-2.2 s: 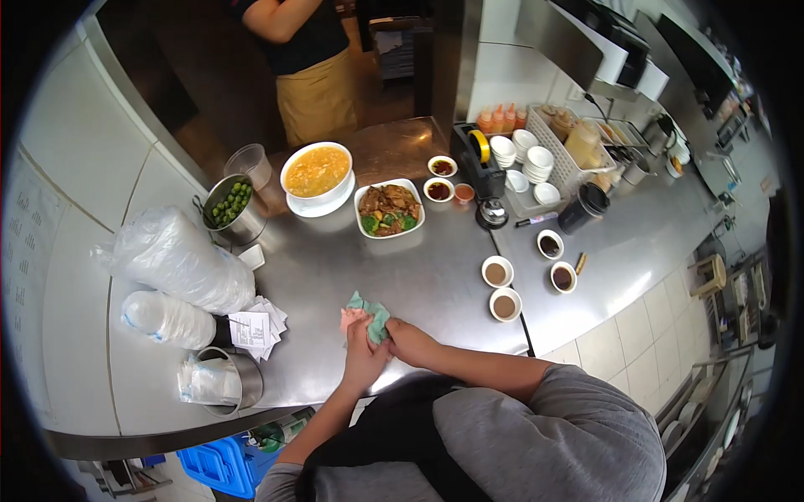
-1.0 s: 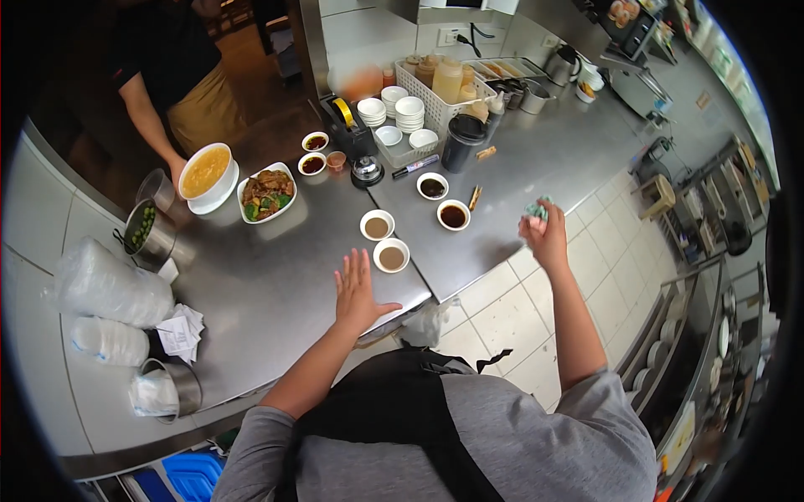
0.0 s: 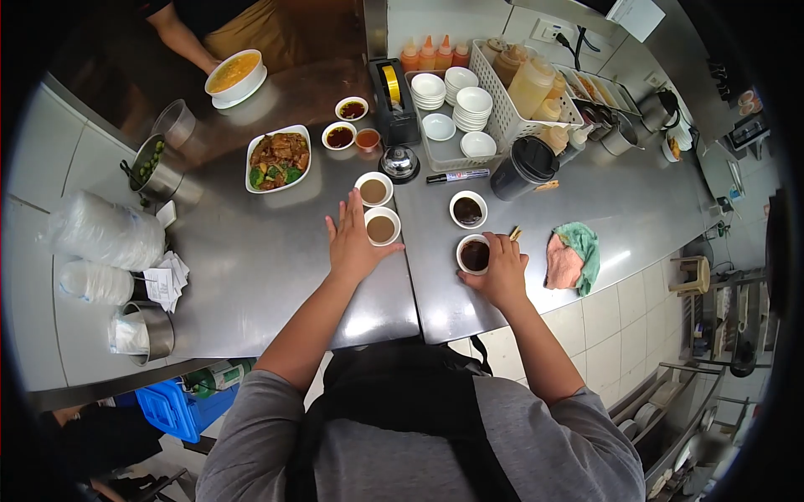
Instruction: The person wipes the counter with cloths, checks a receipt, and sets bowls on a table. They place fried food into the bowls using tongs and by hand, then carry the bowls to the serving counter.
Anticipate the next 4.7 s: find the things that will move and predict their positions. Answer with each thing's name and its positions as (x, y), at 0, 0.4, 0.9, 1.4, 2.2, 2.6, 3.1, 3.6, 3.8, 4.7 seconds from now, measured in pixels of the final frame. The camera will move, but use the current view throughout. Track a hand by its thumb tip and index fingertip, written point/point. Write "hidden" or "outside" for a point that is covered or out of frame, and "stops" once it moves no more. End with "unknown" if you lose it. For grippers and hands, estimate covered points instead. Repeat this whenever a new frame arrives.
white cup of dark brown sauce: (474, 255) (405, 276) (383, 272) (384, 264) stops
white cup of black sauce: (467, 210) (467, 210) (467, 210) (430, 231) (425, 238) stops
squeeze bottle of brown sauce: (553, 138) (553, 138) (553, 138) (553, 138) (556, 141) (574, 146) (511, 234) (495, 286) (557, 225) (562, 147)
left hand: (400, 246)/(354, 188) (376, 263)/(344, 205) (381, 302)/(350, 234) (389, 289)/(357, 223) (366, 282)/(350, 244) unknown
right hand: (463, 275)/(487, 233) (399, 297)/(416, 248) (439, 235)/(470, 190) (422, 249)/(444, 200) (552, 133)/(562, 136) (582, 132)/(584, 141) (482, 244)/(503, 216) (459, 255)/(474, 244) (582, 199)/(577, 190) (553, 269)/(563, 255)

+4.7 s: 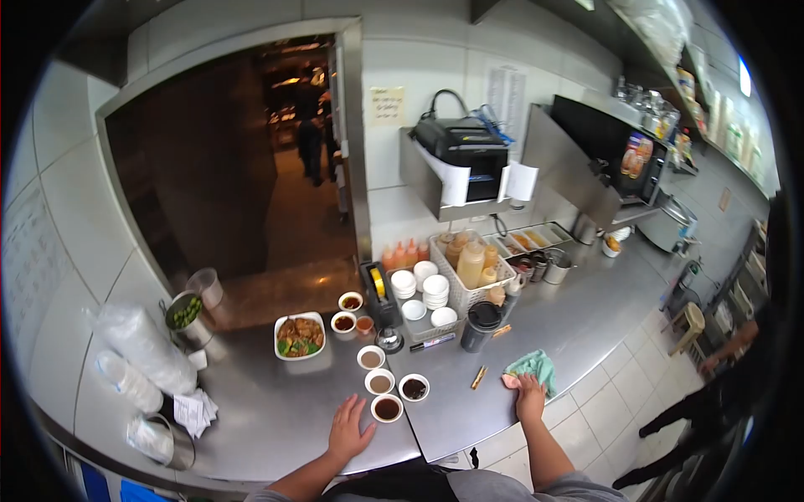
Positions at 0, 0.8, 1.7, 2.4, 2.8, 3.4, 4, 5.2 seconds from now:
white paper receipt: hidden outside (321, 396) (317, 396) stops
gold marker pen: (479, 376) (479, 376) (479, 374) (320, 407) (314, 408) (318, 404) (299, 407) (298, 402)
left hand: (375, 423)/(363, 399) (207, 1)/outside (309, 412)/(308, 395) (313, 416)/(305, 395) stops
right hand: (518, 385)/(523, 372) outside (477, 373)/(489, 373) (325, 409)/(334, 408) (320, 407)/(330, 408) (323, 404)/(333, 403) (310, 407)/(319, 405) (314, 400)/(322, 397)

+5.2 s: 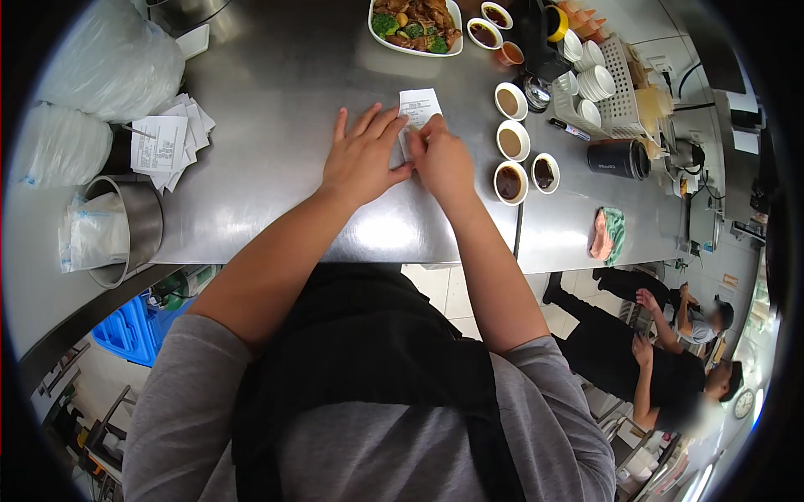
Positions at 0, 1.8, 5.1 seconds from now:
gold marker pen: (416, 133) (651, 254) hidden

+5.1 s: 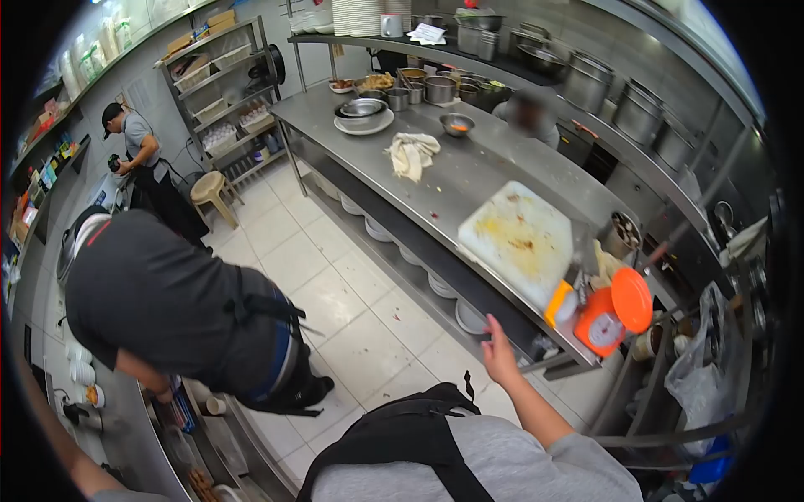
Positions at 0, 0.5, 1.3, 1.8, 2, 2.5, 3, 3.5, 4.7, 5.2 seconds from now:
white square bowl: hidden hidden (310, 11) (310, 11) (311, 10) (302, 6) (288, 75) (307, 101) stops
white square bowl: hidden (326, 26) (326, 26) (326, 26) (326, 26) (326, 25) (297, 74) (324, 108) stops
metal tongs: hidden hidden hidden hidden hidden hidden hidden hidden (347, 88) (298, 105)

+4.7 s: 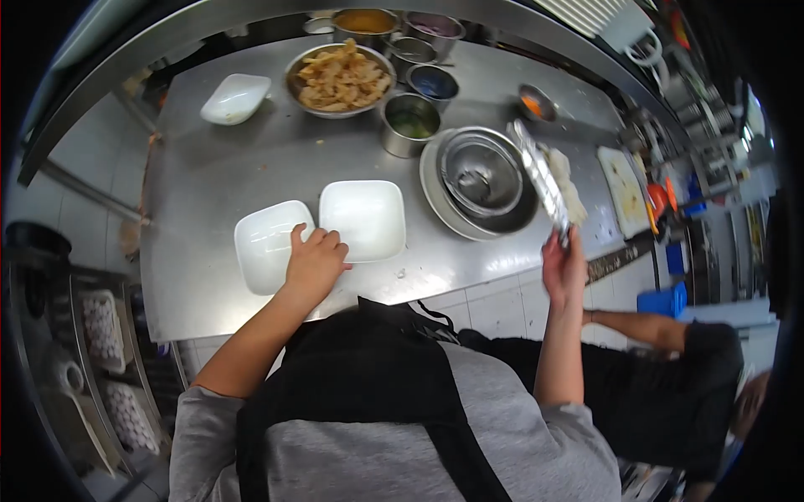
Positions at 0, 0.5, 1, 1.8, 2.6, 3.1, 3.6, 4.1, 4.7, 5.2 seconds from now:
metal tongs: (540, 179) (546, 307) (540, 273) (574, 295) (583, 299) (569, 295) (566, 296) (570, 332) (597, 346) (563, 388)
left hand: (347, 267)/(341, 253) (315, 310)/(319, 301) (340, 267)/(340, 259) (306, 348)/(303, 344) (311, 334)/(307, 321) (324, 313)/(321, 301) (494, 303)/(504, 278) (572, 340)/(573, 336) (588, 358)/(586, 355) (530, 404)/(548, 381)
right hand: (573, 225)/(565, 222) (517, 338)/(517, 320) (521, 317)/(521, 299) (573, 316)/(557, 313) (580, 326)/(578, 326) (570, 324)/(566, 324) (559, 320)/(556, 314) (560, 338)/(554, 340) (571, 369)/(596, 352) (527, 411)/(551, 396)

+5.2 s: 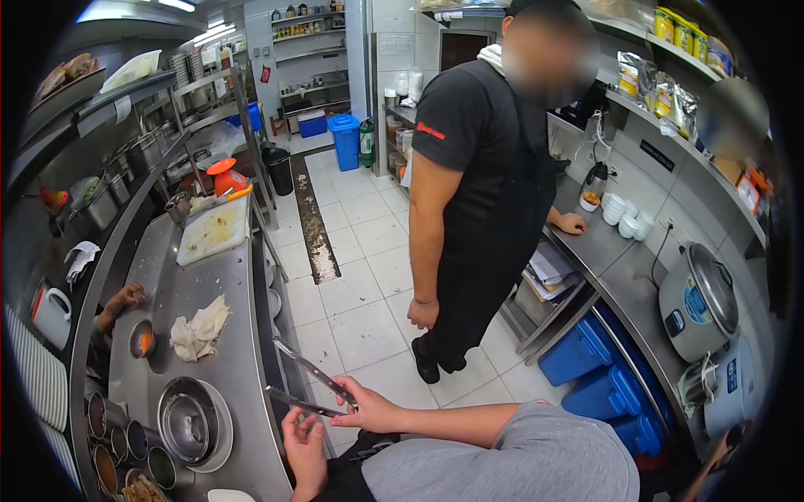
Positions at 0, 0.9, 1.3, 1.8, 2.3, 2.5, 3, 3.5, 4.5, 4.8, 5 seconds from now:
metal tongs: (312, 383) (464, 355) (532, 344) (572, 397) (429, 387) (333, 493) outside outside (174, 496) (153, 500) outside
steel bowl of fried food: (142, 489) (142, 489) (142, 489) (142, 489) (142, 489) (142, 489) (142, 489) (142, 489) outside outside outside
left hand: (322, 422)/(302, 404) (472, 461)/(459, 431) (467, 427)/(457, 412) outside (399, 499)/(382, 494) outside outside outside outside outside outside
right hand: (332, 421)/(331, 381) (470, 371)/(448, 379) (536, 366)/(540, 357) (579, 401)/(585, 393) (449, 396)/(444, 388) (342, 472)/(337, 476) outside outside outside/(178, 481) (158, 496)/(136, 466) outside/(142, 487)

